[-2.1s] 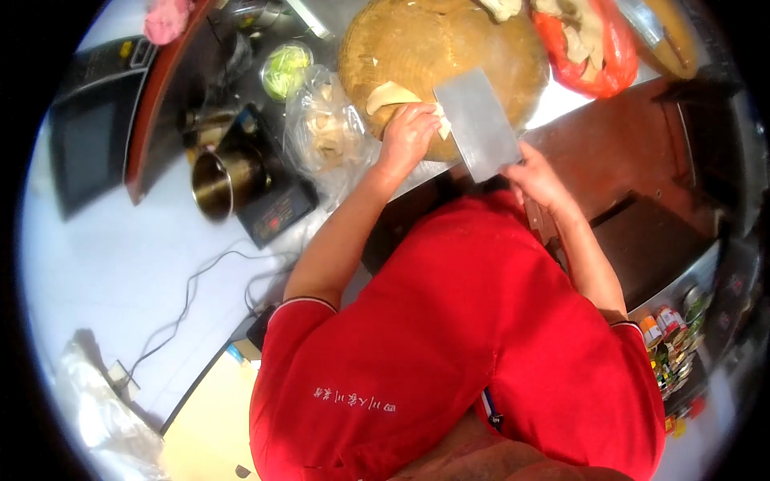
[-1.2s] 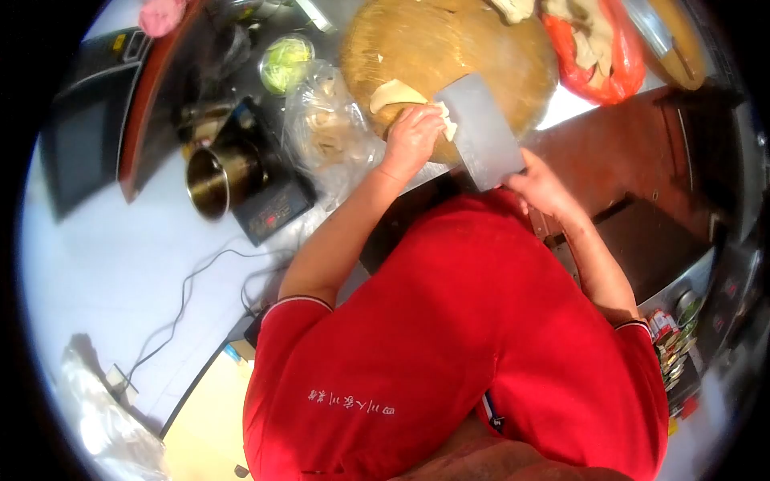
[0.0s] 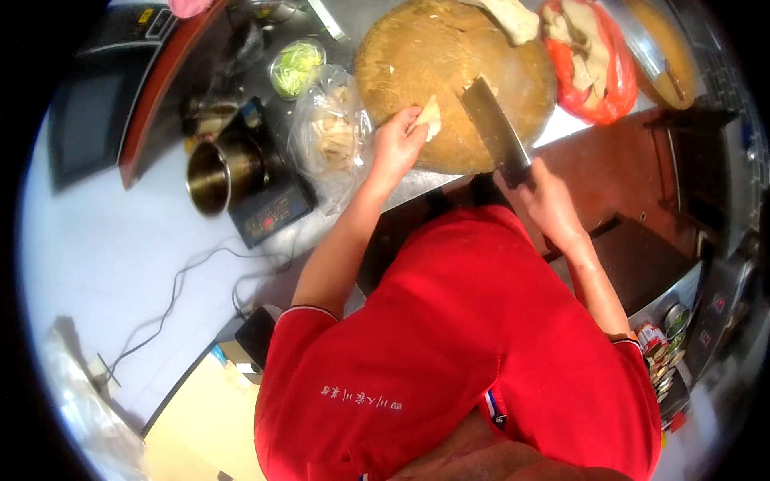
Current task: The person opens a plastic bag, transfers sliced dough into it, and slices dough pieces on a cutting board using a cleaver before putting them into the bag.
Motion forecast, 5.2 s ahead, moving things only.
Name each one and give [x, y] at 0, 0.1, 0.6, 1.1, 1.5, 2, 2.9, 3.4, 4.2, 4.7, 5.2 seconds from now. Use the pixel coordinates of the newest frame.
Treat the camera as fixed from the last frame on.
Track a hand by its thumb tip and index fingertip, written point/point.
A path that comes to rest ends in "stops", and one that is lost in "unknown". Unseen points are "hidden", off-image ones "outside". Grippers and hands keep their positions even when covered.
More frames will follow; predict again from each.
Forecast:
steel cleaver: [496, 127] [497, 129] [479, 130] [473, 129] [451, 155] [450, 165] [443, 162] [433, 152] [454, 123] [440, 153] [439, 159]
small dough piece: [427, 119] [431, 128] [424, 124] [443, 140] [449, 131] [445, 132] [439, 131] [439, 127] [441, 140] [440, 136] [438, 132]
left hand: [424, 126]/[427, 119] [429, 125]/[433, 125] [420, 124]/[418, 117] [441, 156]/[446, 146] [447, 158]/[446, 143] [451, 167]/[447, 145] [450, 164]/[444, 144] [452, 164]/[446, 144] [445, 160]/[444, 152] [449, 160]/[444, 145] [450, 164]/[445, 141]
right hand: [521, 188]/[532, 173] [522, 188]/[534, 173] [508, 189]/[518, 175] [505, 190]/[516, 177] [486, 220]/[485, 177] [473, 224]/[483, 185] [474, 218]/[481, 181] [463, 206]/[467, 166] [483, 163]/[482, 154] [476, 207]/[482, 172] [472, 209]/[479, 177]

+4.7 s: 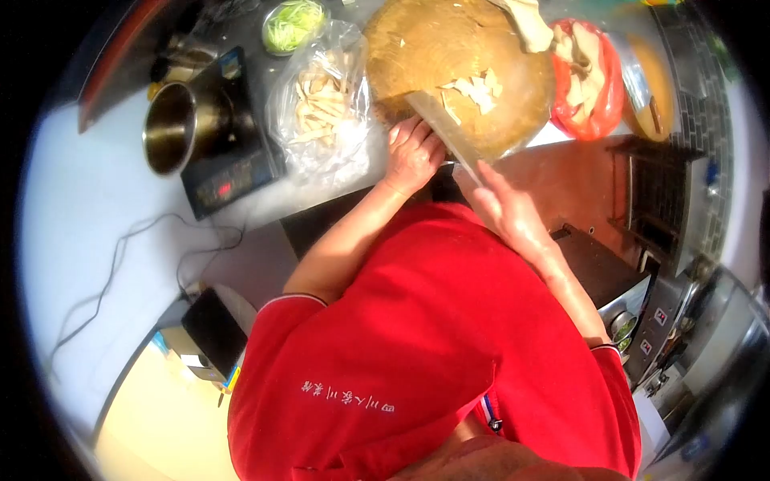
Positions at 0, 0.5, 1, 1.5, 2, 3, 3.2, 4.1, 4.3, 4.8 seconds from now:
steel cleaver: [446, 135] [442, 141] [473, 109] [446, 142] [453, 112] [455, 130] [455, 148] [462, 140] [469, 142] [464, 119]
small dough piece: [439, 119] [437, 114] [440, 122] [439, 116] [441, 125] [443, 139] [439, 126] hidden hidden [448, 133]
right hand: [477, 194]/[484, 161] [472, 196]/[478, 166] [494, 159]/[491, 153] [479, 196]/[482, 169] [481, 156]/[480, 143] [491, 174]/[488, 159] [494, 197]/[489, 177] [500, 186]/[488, 173] [510, 186]/[495, 178] [510, 151]/[503, 162]

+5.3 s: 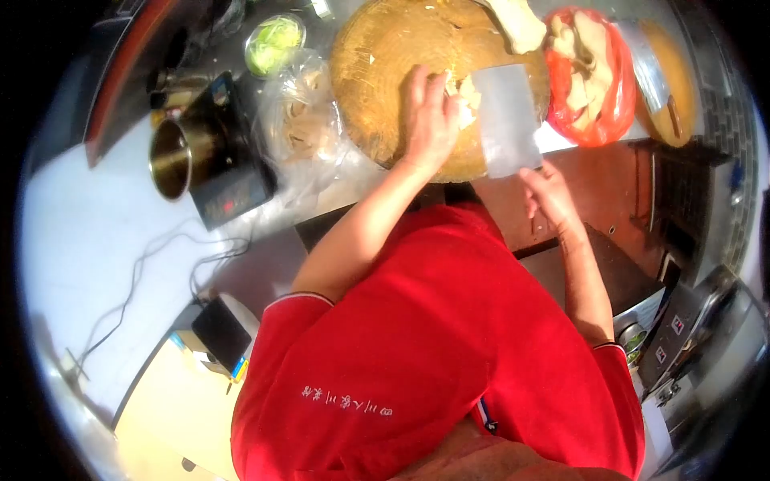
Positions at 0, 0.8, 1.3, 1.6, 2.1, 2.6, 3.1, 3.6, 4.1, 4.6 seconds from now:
steel cleaver: [508, 120] [311, 154] [448, 159] [457, 155] [504, 143] [579, 148] [599, 127] [560, 93] [541, 118] [524, 114]
bunch of sliced dough strips: [463, 100] [268, 120] [293, 108] [292, 101] hidden hidden hidden hidden hidden hidden
large dough sheet: [516, 24] [516, 24] [516, 24] [516, 24] [516, 24] [523, 20] outside outside [424, 91] [426, 97]
left hand: [453, 98]/[441, 77] [270, 126]/[269, 117] [312, 120]/[309, 112] [324, 120]/[316, 101] [297, 124]/[294, 116] [497, 31]/[517, 21] outside outside [387, 151]/[411, 147] [428, 90]/[421, 67]
right hand: [520, 169]/[523, 174] [352, 207]/[362, 205] [453, 224]/[458, 218] [460, 218]/[467, 217] [497, 207]/[508, 213] [560, 207]/[564, 209] [584, 180]/[586, 178] [559, 152]/[562, 151] [534, 179]/[539, 170] [507, 187]/[522, 162]

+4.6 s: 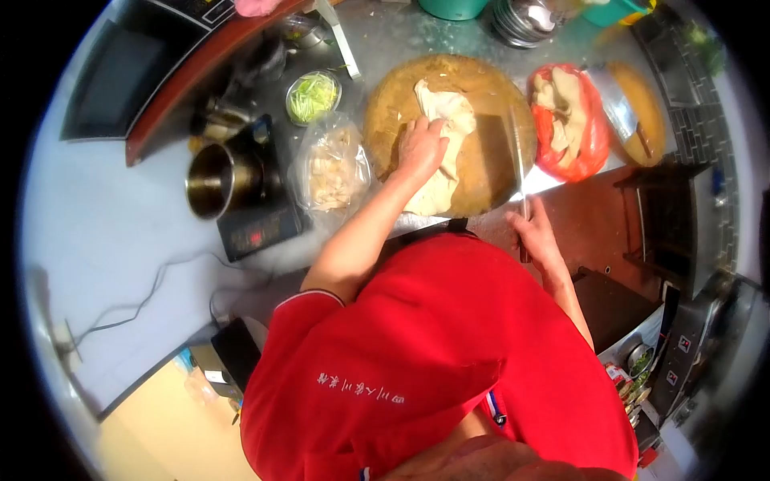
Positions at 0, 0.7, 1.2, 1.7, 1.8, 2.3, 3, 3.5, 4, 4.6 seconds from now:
steel cleaver: [517, 154] [447, 127] [442, 109] [446, 119] [447, 135] [431, 102] [447, 134] [450, 84] [437, 134] [416, 107]
large dough sheet: [443, 147] [433, 187] [431, 192] [431, 192] [431, 193] [431, 195] [432, 195] [436, 189] [432, 197] [432, 196]
left hand: [444, 140]/[439, 122] [453, 156]/[457, 134] [454, 156]/[456, 136] [454, 155]/[455, 136] [453, 154]/[456, 135] [453, 155]/[454, 139] [451, 149]/[452, 134] [446, 150]/[451, 135] [445, 155]/[447, 139] [445, 154]/[446, 145]
right hand: [510, 212]/[520, 194] [460, 174]/[478, 152] [458, 152]/[473, 129] [467, 163]/[481, 142] [466, 183]/[481, 158] [454, 142]/[465, 120] [465, 182]/[480, 156] [468, 118]/[473, 110] [468, 173]/[474, 144] [454, 131]/[454, 111]

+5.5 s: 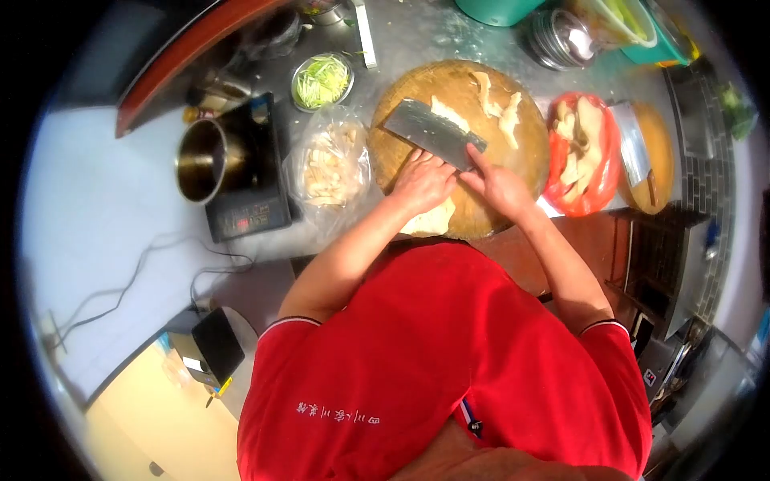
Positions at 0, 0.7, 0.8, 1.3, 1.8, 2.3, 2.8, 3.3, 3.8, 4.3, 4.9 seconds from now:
steel cleaver: [434, 135] [445, 161] [447, 167] [449, 156] [429, 128] [442, 167] [431, 117] [439, 172] [423, 139] [449, 153] [421, 146]
left hand: [451, 176]/[455, 161] [455, 185]/[457, 168] [455, 185]/[458, 167] [454, 184]/[457, 167] [451, 183]/[455, 163] [449, 189]/[453, 173] [448, 189]/[453, 172] [439, 192]/[444, 177] stops
right hand: [463, 176]/[470, 145] [467, 212]/[481, 184] [464, 222]/[479, 193] [466, 208]/[483, 179] [452, 175]/[464, 150] [460, 219]/[474, 190] [454, 160]/[466, 133] [462, 223]/[475, 194] [448, 184]/[460, 153] [472, 204]/[483, 180] [448, 191]/[459, 162]

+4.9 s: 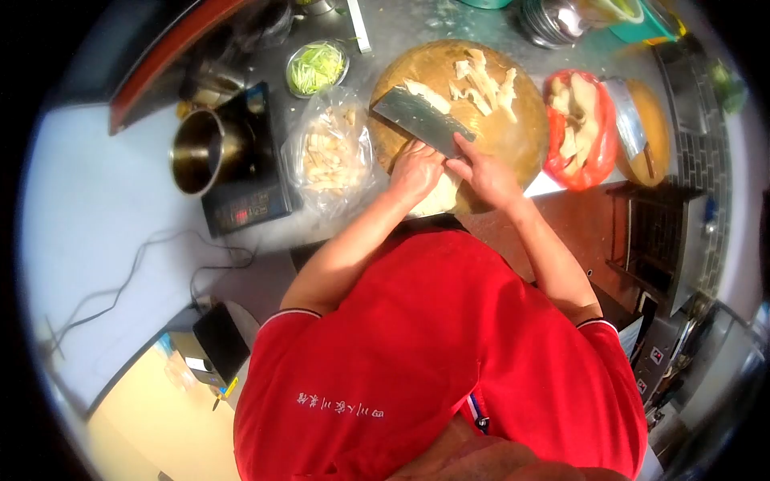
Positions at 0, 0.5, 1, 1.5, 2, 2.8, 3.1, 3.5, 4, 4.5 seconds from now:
steel cleaver: [422, 121] [441, 147] [438, 144] [477, 116] [547, 132] [544, 135] [544, 135] [540, 136] [536, 136] [531, 136]
large dough sheet: [438, 195] [438, 196] [438, 194] [444, 171] [435, 177] stops
bunch of sliced dough strips: [484, 84] [484, 84] [484, 84] [484, 84] [498, 85] [490, 96] [469, 105] [503, 115] [376, 123] [317, 147]
left hand: [441, 161]/[447, 150] [437, 164]/[445, 152] [435, 166]/[438, 158] [440, 160]/[450, 150] [477, 111]/[469, 74] [469, 123]/[479, 105] [454, 123]/[468, 112] [505, 119]/[504, 111] [407, 128]/[402, 104] [334, 152]/[324, 124]
right hand: [452, 163]/[461, 136] [477, 192]/[484, 165] [474, 187]/[476, 155] [506, 154]/[500, 146] [552, 177]/[551, 184] [546, 185]/[547, 188] [544, 185]/[545, 186] [540, 187]/[544, 188] [538, 185]/[543, 189] [532, 185]/[537, 187]

